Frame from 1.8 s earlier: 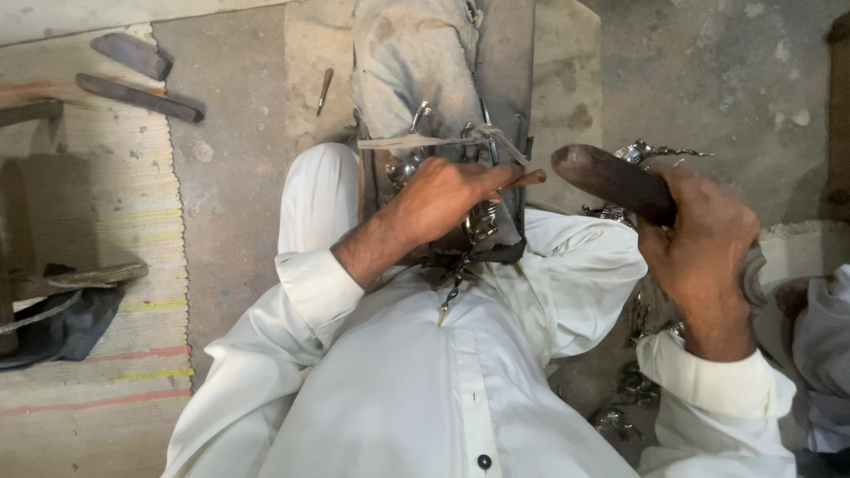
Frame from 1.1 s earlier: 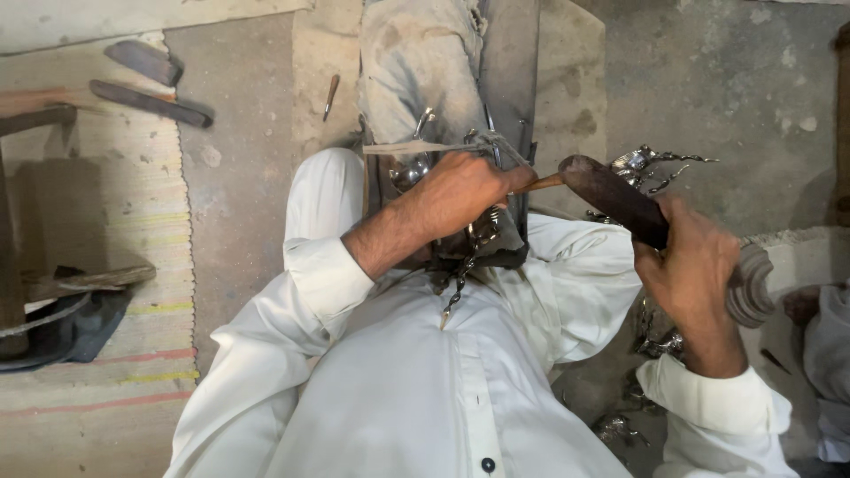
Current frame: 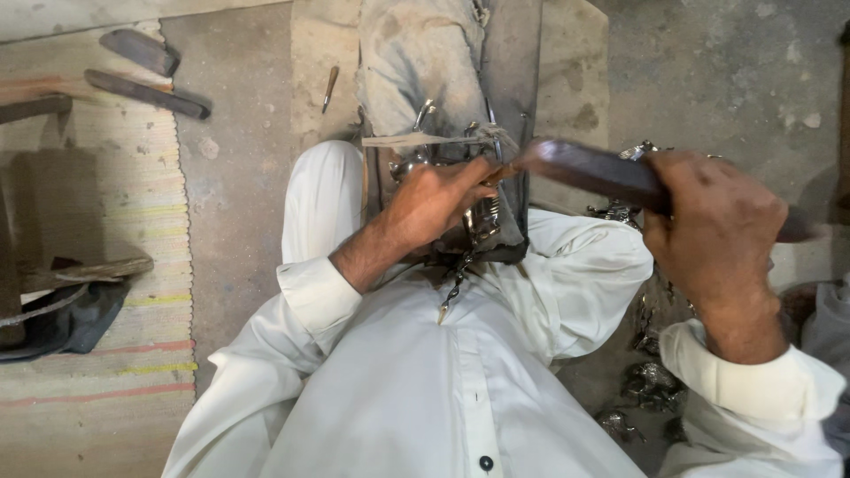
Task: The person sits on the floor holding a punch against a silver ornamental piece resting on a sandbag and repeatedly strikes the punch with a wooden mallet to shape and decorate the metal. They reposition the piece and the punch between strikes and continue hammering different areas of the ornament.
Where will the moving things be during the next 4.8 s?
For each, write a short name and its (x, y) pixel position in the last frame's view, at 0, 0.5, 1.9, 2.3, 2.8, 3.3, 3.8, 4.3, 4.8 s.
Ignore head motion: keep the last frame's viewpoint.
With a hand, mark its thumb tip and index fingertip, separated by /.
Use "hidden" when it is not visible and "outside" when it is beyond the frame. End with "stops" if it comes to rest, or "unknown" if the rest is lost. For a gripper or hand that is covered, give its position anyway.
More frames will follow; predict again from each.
dark wooden mallet stick: (657, 190) (661, 181) (642, 211) (640, 213) (662, 187) (651, 180) (648, 203) (654, 217) (640, 221)
small brown punch: (498, 175) (473, 172) (525, 185) (501, 170) (485, 184) (491, 181) (507, 185) (513, 193) (516, 188)
left hand: (485, 195)/(485, 171) (483, 190)/(469, 177) (497, 196)/(521, 174) (476, 194)/(499, 158) (486, 199)/(478, 181) (481, 200)/(485, 176) (479, 197)/(504, 173) (488, 202)/(515, 180) (479, 196)/(520, 176)
right hand: (652, 198)/(653, 159) (647, 178)/(635, 150) (650, 229)/(662, 199) (642, 233)/(652, 198) (659, 199)/(656, 167) (645, 186)/(646, 165) (660, 218)/(671, 187) (651, 226)/(662, 197) (648, 245)/(655, 211)

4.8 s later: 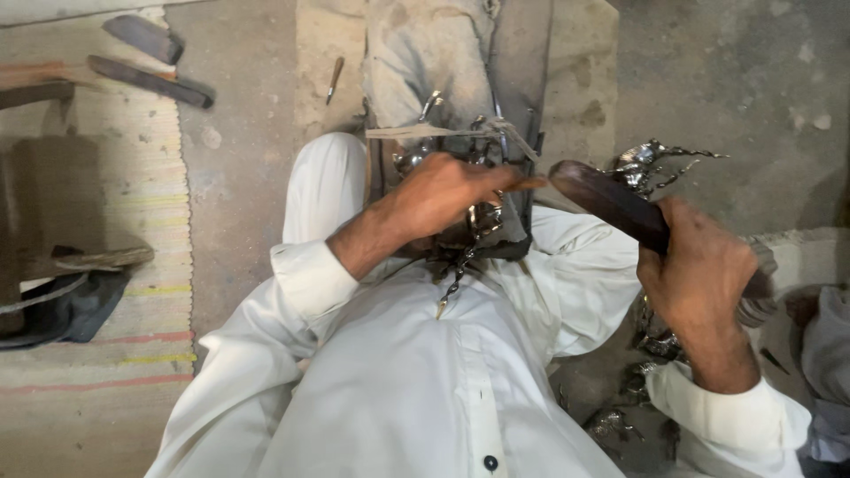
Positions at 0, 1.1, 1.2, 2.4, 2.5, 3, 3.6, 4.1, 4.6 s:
dark wooden mallet stick: (644, 220) (659, 172) (657, 162) (667, 192) (659, 183) (643, 172) (616, 199) (648, 176) (668, 207)
small brown punch: (521, 185) (465, 181) (477, 181) (477, 200) (479, 199) (457, 192) (477, 156) (493, 176) (525, 184)
left hand: (483, 192)/(525, 172) (484, 194)/(469, 181) (485, 196)/(474, 179) (457, 207)/(485, 188) (459, 203)/(475, 188) (478, 199)/(459, 187) (484, 192)/(486, 156) (495, 196)/(496, 168) (507, 207)/(518, 178)
right hand: (652, 244)/(660, 210) (641, 171)/(637, 151) (643, 175)/(642, 153) (667, 197)/(661, 177) (655, 188)/(643, 160) (621, 181)/(611, 155) (600, 222)/(593, 200) (634, 201)/(659, 166) (675, 231)/(681, 184)

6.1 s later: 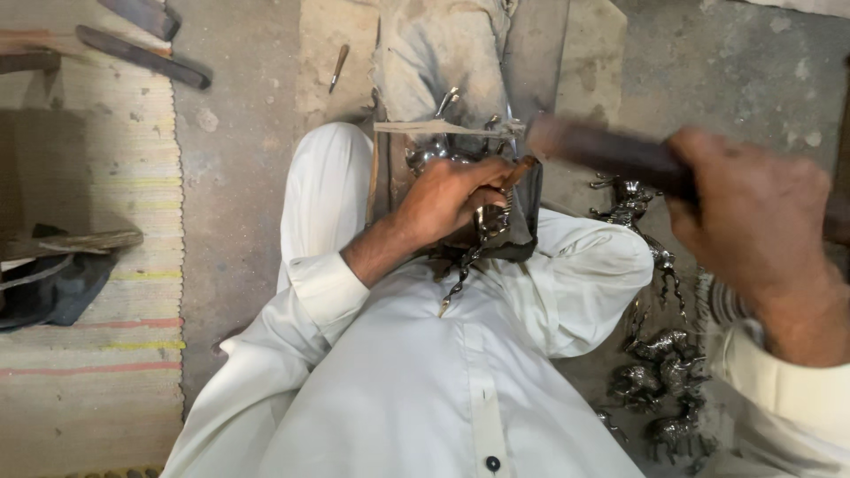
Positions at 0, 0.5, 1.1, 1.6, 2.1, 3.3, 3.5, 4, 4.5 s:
dark wooden mallet stick: (684, 175) (671, 208) (659, 182) (652, 141) (654, 159) (670, 170) (678, 181) (680, 187) (671, 208)
small brown punch: (514, 177) (517, 185) (494, 177) (453, 184) (482, 178) (497, 175) (516, 175) (528, 183) (528, 196)
left hand: (502, 200)/(506, 176) (502, 208)/(517, 176) (495, 199)/(495, 171) (481, 196)/(468, 180) (488, 199)/(484, 171) (501, 201)/(501, 171) (506, 200)/(515, 171) (510, 208)/(525, 174) (506, 217)/(527, 189)
right hand: (672, 190)/(675, 154) (668, 222)/(678, 185) (664, 194)/(675, 165) (635, 152)/(621, 124) (637, 181)/(631, 142) (662, 183)/(662, 147) (680, 193)/(677, 160) (670, 216)/(685, 172) (663, 231)/(671, 202)

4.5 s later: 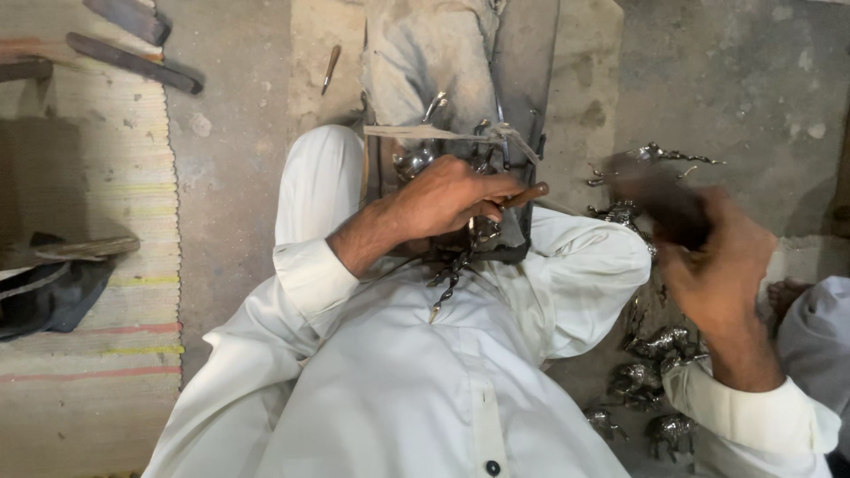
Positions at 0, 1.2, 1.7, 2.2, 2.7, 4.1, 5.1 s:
dark wooden mallet stick: (668, 207) (643, 142) (637, 184) (595, 192) (645, 161) (619, 186) (638, 204)
small brown punch: (522, 197) (493, 184) (484, 186) (477, 167) (467, 187) (485, 154) (519, 178)
left hand: (500, 218)/(521, 189) (487, 213)/(486, 186) (484, 216)/(483, 186) (486, 198)/(476, 169) (479, 195)/(482, 173) (490, 189)/(486, 155) (502, 206)/(513, 178)
right hand: (660, 230)/(668, 201) (632, 184)/(652, 152) (641, 199)/(636, 168) (594, 219)/(610, 192) (631, 169)/(620, 141) (610, 218)/(628, 191) (648, 231)/(655, 182)

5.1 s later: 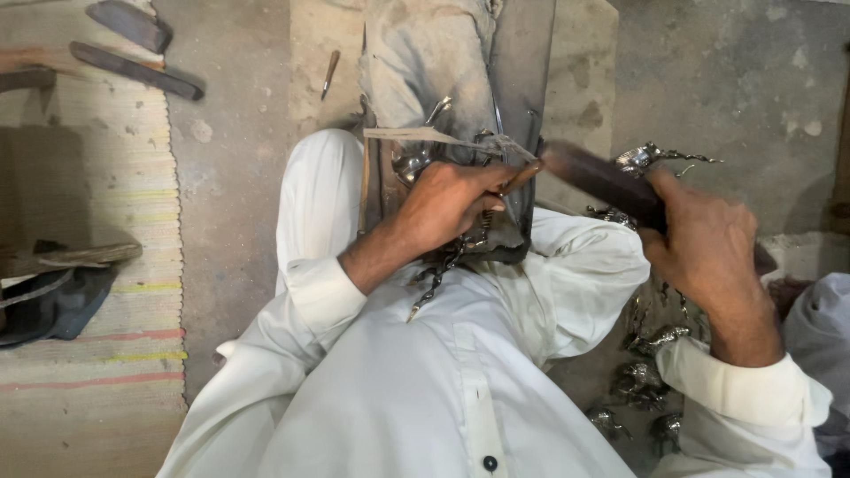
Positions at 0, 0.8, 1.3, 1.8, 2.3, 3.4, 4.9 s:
dark wooden mallet stick: (637, 202) (631, 133) (633, 146) (664, 144) (680, 171) (627, 140) (624, 219)
small brown punch: (518, 178) (450, 186) (452, 189) (486, 183) (508, 182) (450, 195) (498, 206)
left hand: (502, 206)/(513, 179) (476, 200)/(454, 196) (474, 202)/(451, 197) (485, 208)/(484, 181) (496, 209)/(498, 185) (468, 210)/(457, 196) (477, 227)/(493, 201)
right hand: (648, 229)/(654, 180) (605, 150)/(593, 112) (621, 155)/(606, 124) (666, 151)/(652, 121) (677, 192)/(672, 156) (620, 157)/(601, 124) (634, 240)/(636, 201)

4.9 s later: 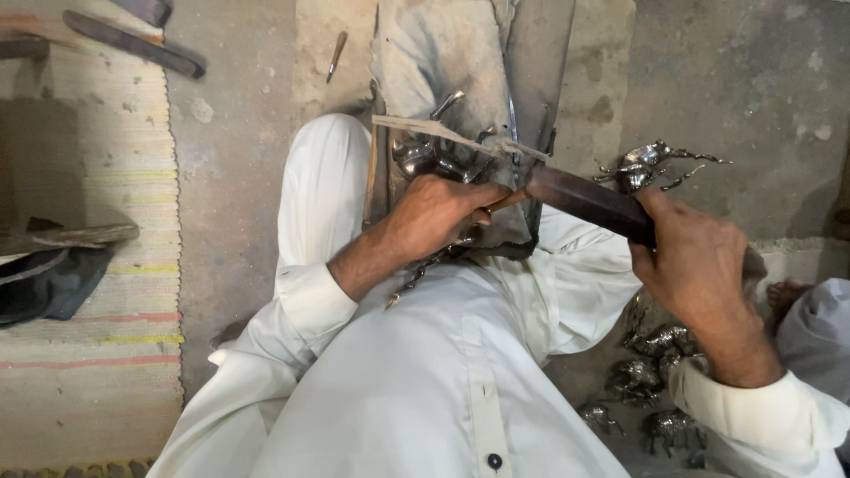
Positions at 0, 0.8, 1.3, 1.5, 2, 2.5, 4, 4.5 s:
dark wooden mallet stick: (631, 219) (634, 160) (605, 160) (635, 179) (566, 272) (537, 196) stops
small brown punch: (505, 200) (464, 195) (449, 200) (444, 202) (381, 137) (403, 125) (409, 172) (398, 163)
left hand: (482, 221)/(500, 196) (461, 212)/(461, 188) (462, 216)/(449, 198) (459, 210)/(444, 201) (387, 145)/(392, 125) (435, 145)/(413, 136) (444, 180)/(415, 162) (426, 157)/(415, 121)
right hand: (640, 240)/(645, 201) (630, 176)/(617, 150) (601, 171)/(595, 154) (628, 185)/(616, 166) (542, 261)/(557, 245) (527, 197)/(536, 175) (511, 105)/(511, 146) (510, 121)/(516, 110)

